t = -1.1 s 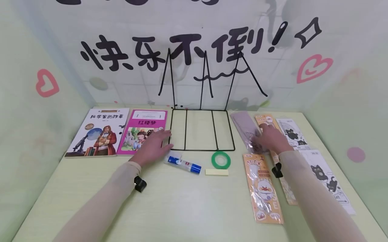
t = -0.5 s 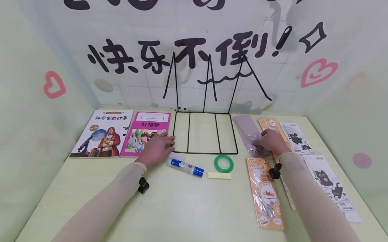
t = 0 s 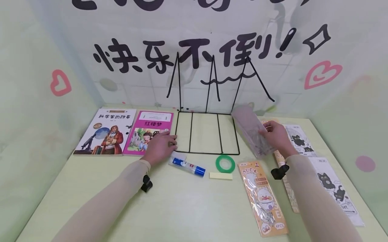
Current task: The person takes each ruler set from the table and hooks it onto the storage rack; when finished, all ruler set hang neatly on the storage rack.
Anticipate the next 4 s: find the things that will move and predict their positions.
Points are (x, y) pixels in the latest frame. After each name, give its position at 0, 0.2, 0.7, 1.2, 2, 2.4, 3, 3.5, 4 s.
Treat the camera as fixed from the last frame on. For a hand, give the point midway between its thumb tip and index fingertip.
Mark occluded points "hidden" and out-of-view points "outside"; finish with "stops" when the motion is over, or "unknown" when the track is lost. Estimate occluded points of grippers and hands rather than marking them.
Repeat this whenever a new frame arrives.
pink translucent ruler set: (252, 132) (251, 126) (221, 129) (196, 133) (187, 128) (189, 115) (190, 92) (183, 96) (183, 96)
right hand: (263, 129) (261, 126) (235, 129) (217, 134) (212, 128) (210, 115) (204, 97) (204, 105) (272, 138)

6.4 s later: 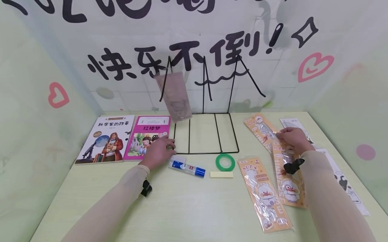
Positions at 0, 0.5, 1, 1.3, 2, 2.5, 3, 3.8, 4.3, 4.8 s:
orange duck ruler set: hidden (268, 125) (246, 123) (214, 129) (183, 122) (182, 118) (175, 101) (171, 98) stops

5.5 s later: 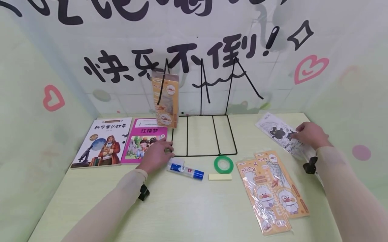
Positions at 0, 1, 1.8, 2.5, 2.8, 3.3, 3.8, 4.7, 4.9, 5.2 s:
white cat ruler set: (283, 136) (241, 128) (234, 121) (219, 105) (211, 96) (208, 96) (202, 96) stops
orange duck ruler set: (263, 195) (263, 195) (263, 195) (263, 195) (263, 195) (263, 195) (263, 195) (263, 197) (265, 194) (263, 168)
right hand: (296, 135) (262, 127) (255, 124) (236, 112) (226, 105) (222, 107) (253, 132) (263, 190) (268, 185) (271, 164)

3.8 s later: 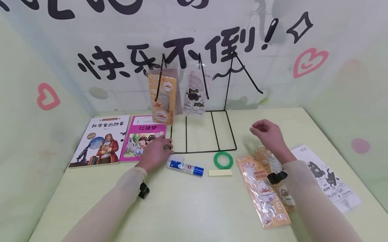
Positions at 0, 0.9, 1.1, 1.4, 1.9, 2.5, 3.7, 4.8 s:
orange duck ruler set: (263, 190) (262, 193) (266, 190) (263, 164) (232, 129) (229, 127) (200, 97) (200, 97)
orange duck ruler set: (278, 179) (278, 179) (278, 179) (278, 179) (278, 179) (278, 179) hidden (283, 167)
right hand: (253, 127) (263, 186) (268, 181) (271, 160) (240, 125) (240, 125) (231, 118) (289, 156)

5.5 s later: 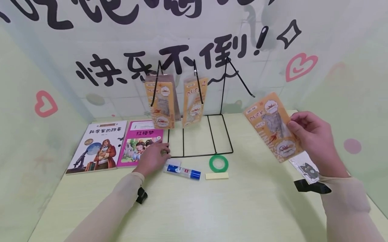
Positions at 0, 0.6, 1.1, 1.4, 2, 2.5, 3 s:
orange duck ruler set: (274, 127) (242, 104) (229, 95) stops
white cat ruler set: (313, 175) (313, 175) (313, 175) (313, 175) (314, 175) (289, 133) hidden
right hand: (291, 123) (256, 101) (252, 103) (284, 133) (314, 169) (296, 132) unknown

